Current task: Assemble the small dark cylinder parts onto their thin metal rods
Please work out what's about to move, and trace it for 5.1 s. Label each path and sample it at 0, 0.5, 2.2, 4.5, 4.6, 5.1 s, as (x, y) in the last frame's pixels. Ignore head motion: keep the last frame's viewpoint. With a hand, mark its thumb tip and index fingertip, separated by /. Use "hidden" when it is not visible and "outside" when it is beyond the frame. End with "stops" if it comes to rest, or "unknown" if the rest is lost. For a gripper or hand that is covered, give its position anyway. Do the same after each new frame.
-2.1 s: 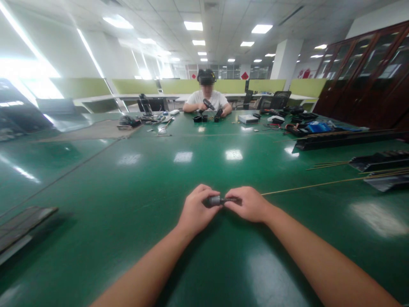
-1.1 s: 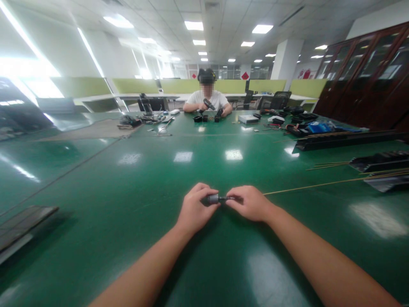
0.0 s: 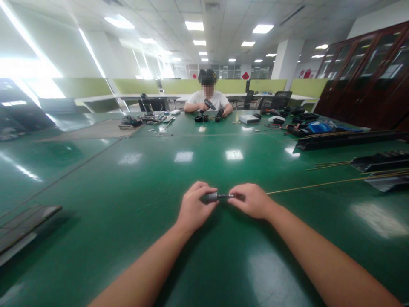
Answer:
small dark cylinder part with shaft: (213, 197) (212, 195) (22, 294) (136, 210) (164, 201) (203, 194)
right hand: (230, 201)/(229, 199) (231, 200)/(230, 198) (231, 195)/(231, 195) (228, 201)/(229, 199) (227, 202)/(229, 199) (221, 206)/(227, 201)

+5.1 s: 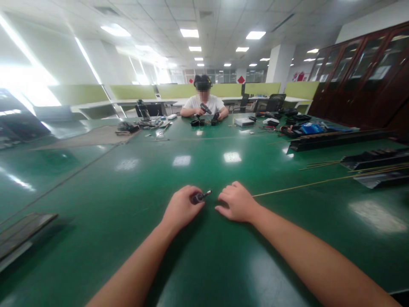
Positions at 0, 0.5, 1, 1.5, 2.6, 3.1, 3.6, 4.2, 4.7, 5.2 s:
small dark cylinder part with shaft: (199, 197) (205, 203) (205, 203) (205, 199) (204, 203) (205, 203) stops
left hand: (203, 202)/(203, 197) (209, 208)/(210, 197) (208, 205)/(209, 200) (210, 203)/(206, 197) (210, 207)/(208, 201) (210, 208)/(210, 201) stops
right hand: (217, 208)/(223, 203) (223, 205)/(217, 194) (219, 209)/(214, 200) (218, 212)/(214, 205) (217, 209)/(216, 204) (219, 209)/(215, 199) (217, 209)/(214, 203) (217, 211)/(214, 206) stops

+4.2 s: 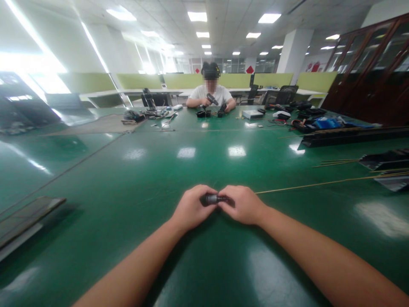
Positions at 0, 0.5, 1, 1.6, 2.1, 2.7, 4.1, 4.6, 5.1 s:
small dark cylinder part with shaft: (212, 200) (212, 199) (211, 199) (212, 199) (211, 199) (209, 197) (184, 178) (126, 216) (18, 287)
left hand: (215, 203)/(217, 197) (216, 204)/(217, 197) (216, 204)/(217, 196) (215, 204)/(216, 197) (214, 203)/(215, 196) (213, 202)/(213, 194) (191, 186)/(183, 177) unknown
right hand: (222, 205)/(219, 199) (222, 204)/(219, 201) (223, 204)/(220, 201) (223, 204)/(220, 201) (222, 204)/(220, 200) (222, 201)/(222, 199) (236, 190)/(236, 189) stops

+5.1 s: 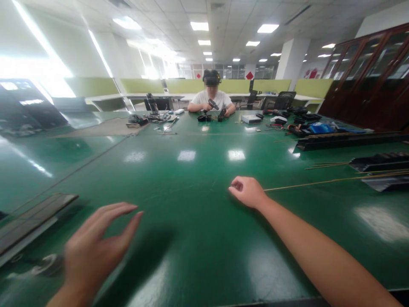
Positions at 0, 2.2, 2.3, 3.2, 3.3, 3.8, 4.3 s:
small dark cylinder part with shaft: (47, 265) hidden hidden (214, 195) (215, 194) stops
right hand: (231, 188)/(232, 188) (221, 202)/(225, 201) (220, 202)/(225, 202) (219, 208)/(226, 202) (219, 208)/(226, 202) (218, 207)/(225, 203) (218, 205)/(224, 203)

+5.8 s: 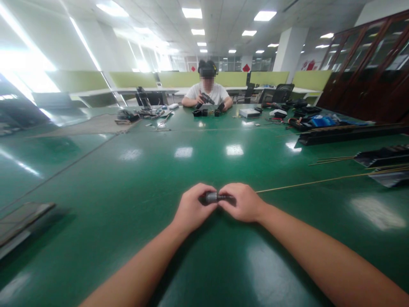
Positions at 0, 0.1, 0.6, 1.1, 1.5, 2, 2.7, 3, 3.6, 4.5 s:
small dark cylinder part with shaft: (212, 197) (212, 197) (212, 198) (212, 197) (211, 197) (211, 196) (208, 195) (207, 194) (205, 192) (174, 179)
left hand: (216, 201)/(216, 194) (217, 201)/(216, 194) (217, 202)/(215, 195) (217, 201)/(214, 195) (217, 201)/(214, 195) (217, 200)/(213, 194) (214, 199)/(211, 192) (213, 199)/(210, 191) (211, 197)/(208, 189) (186, 185)/(179, 178)
right hand: (222, 204)/(219, 199) (222, 204)/(220, 199) (222, 204)/(220, 200) (222, 202)/(222, 200) (223, 202)/(222, 198) (222, 200)/(223, 197) (224, 198)/(225, 195) (225, 197)/(226, 195) (226, 194)/(228, 193) (227, 195)/(230, 193)

